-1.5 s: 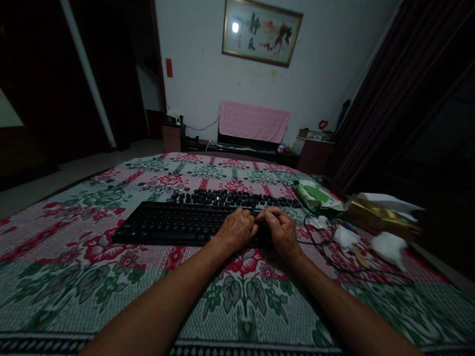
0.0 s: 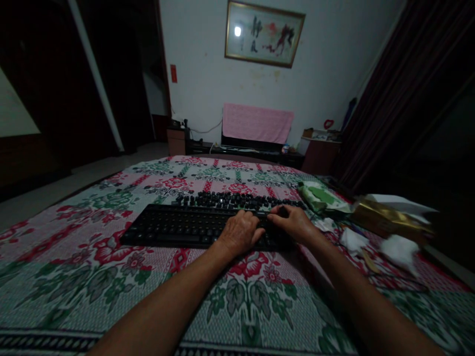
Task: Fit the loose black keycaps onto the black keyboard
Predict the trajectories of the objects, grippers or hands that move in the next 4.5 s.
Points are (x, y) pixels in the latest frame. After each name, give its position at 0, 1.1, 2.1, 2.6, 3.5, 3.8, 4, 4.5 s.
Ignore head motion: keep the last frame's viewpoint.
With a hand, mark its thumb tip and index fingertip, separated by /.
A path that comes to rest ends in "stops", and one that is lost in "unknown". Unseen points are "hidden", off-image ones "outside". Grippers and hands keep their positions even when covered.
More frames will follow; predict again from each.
black-handled wire keycap puller: (281, 212) (269, 201) (293, 218) (294, 228) (294, 228) (298, 230) (298, 229) (300, 225)
black keycap: (264, 217) (261, 208) hidden hidden hidden hidden hidden hidden
left hand: (263, 231)/(256, 226) (259, 228)/(255, 229) (259, 229)/(255, 230) (249, 247)/(243, 232) (250, 252)/(249, 236) (255, 255)/(254, 240) stops
right hand: (269, 216)/(271, 214) (265, 207)/(265, 203) (286, 217)/(284, 221) (289, 226)/(287, 229) (287, 226)/(286, 229) (293, 228)/(292, 232) (292, 228)/(291, 231) (294, 223)/(293, 229)

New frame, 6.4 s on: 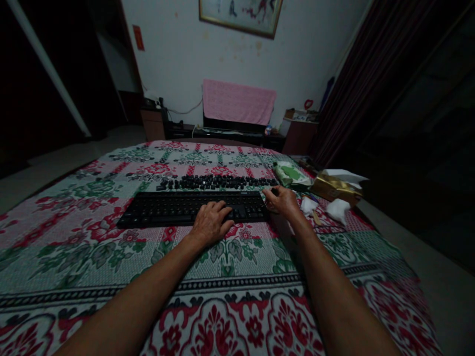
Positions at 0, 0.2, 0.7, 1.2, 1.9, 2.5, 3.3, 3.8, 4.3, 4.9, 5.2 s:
black-handled wire keycap puller: (272, 193) (273, 194) (271, 197) (263, 198) (275, 199) (271, 192) (257, 194) (244, 204) (256, 187) stops
black keycap: hidden hidden hidden hidden hidden hidden (230, 203) (233, 205) (248, 190) stops
left hand: (233, 222)/(233, 210) (233, 222)/(233, 210) (232, 222)/(232, 210) (232, 222)/(232, 210) (232, 222)/(232, 210) (234, 220)/(231, 208) (234, 208)/(231, 198) (232, 212)/(234, 204) (221, 202)/(214, 191) (223, 205)/(216, 198) (223, 205)/(215, 197)
right hand: (264, 190)/(267, 197) (264, 191)/(267, 198) (262, 197)/(265, 199) (259, 201)/(261, 200) (268, 197)/(267, 202) (263, 189)/(263, 193) (257, 187)/(252, 188) (232, 208)/(237, 207) (251, 191)/(250, 187) stops

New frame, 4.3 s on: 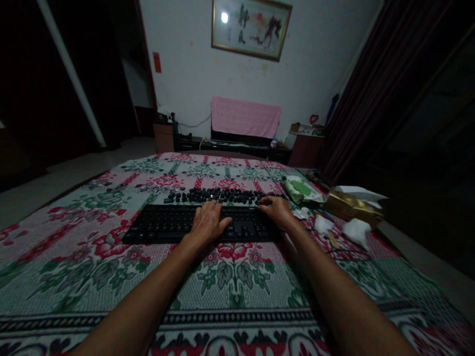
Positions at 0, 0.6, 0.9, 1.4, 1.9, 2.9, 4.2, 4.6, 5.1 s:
black-handled wire keycap puller: (266, 203) (263, 201) (263, 201) (263, 201) (275, 194) (264, 200) (280, 214) (281, 213) (276, 215)
right hand: (260, 207)/(259, 203) (261, 207)/(258, 204) (260, 208)/(258, 203) (260, 207)/(257, 202) (268, 194)/(267, 196) (261, 208)/(259, 205) (277, 218)/(277, 213) (273, 219)/(274, 221) (269, 224)/(270, 224)

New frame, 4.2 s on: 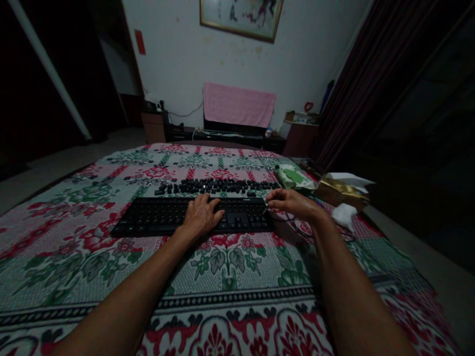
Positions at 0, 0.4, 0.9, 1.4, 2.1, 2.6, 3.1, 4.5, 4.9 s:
black-handled wire keycap puller: (272, 201) (272, 200) (268, 202) (267, 201) (260, 191) (267, 199) (262, 207) (258, 207) (258, 207)
right hand: (268, 205)/(269, 201) (264, 206)/(266, 208) (260, 211)/(261, 211) (262, 207)/(263, 210) (250, 193)/(252, 195) (261, 205)/(260, 205) (263, 220)/(260, 219) (256, 213)/(249, 208) (255, 212)/(252, 211)

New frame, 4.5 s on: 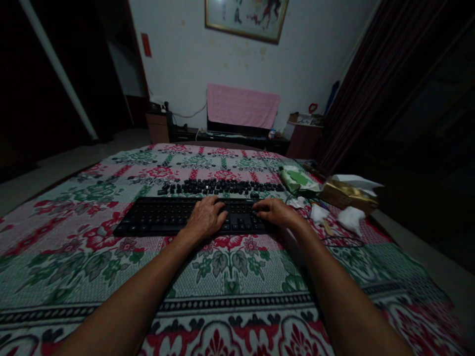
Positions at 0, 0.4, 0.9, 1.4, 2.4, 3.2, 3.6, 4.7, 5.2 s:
black-handled wire keycap puller: (262, 209) (262, 209) (263, 207) (265, 206) (255, 189) (252, 189) (266, 186) (272, 202) (268, 203)
black keycap: hidden hidden (254, 213) (255, 207) (249, 193) (246, 193) (247, 194) hidden hidden
left hand: (226, 212)/(225, 206) (226, 212)/(225, 207) (226, 212)/(225, 207) (226, 212)/(225, 206) (226, 212)/(225, 207) (226, 212)/(225, 206) (226, 211)/(225, 206) (235, 225)/(230, 206) (235, 225)/(230, 207)
right hand: (260, 214)/(252, 209) (258, 214)/(256, 212) (257, 213)/(257, 212) (261, 212)/(255, 209) (251, 194)/(248, 191) (250, 194)/(247, 192) (260, 184)/(259, 189) (263, 207)/(266, 210) (260, 209)/(261, 212)

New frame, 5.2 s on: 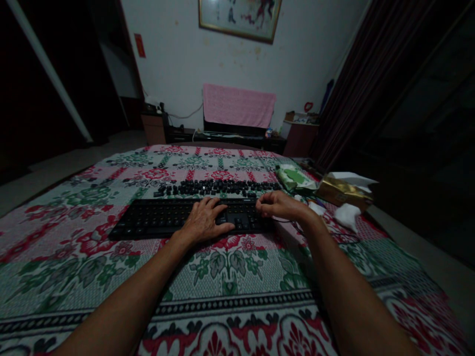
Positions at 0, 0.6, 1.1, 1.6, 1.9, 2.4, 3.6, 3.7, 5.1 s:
black-handled wire keycap puller: (265, 202) (264, 203) (259, 204) (265, 202) (272, 200) (258, 200) (242, 203) (241, 204) (236, 206)
left hand: (232, 225)/(227, 207) (232, 225)/(227, 207) (233, 226)/(227, 207) (233, 226)/(227, 207) (233, 226)/(227, 207) (232, 225)/(227, 207) (231, 216)/(228, 214) (230, 216)/(228, 214) (227, 216)/(228, 213)
right hand: (257, 209)/(258, 211) (256, 209)/(257, 213) (255, 209)/(257, 214) (256, 208)/(258, 212) (261, 206)/(263, 210) (248, 202)/(249, 206) (232, 201)/(230, 206) (232, 204)/(229, 206) (228, 211)/(228, 210)

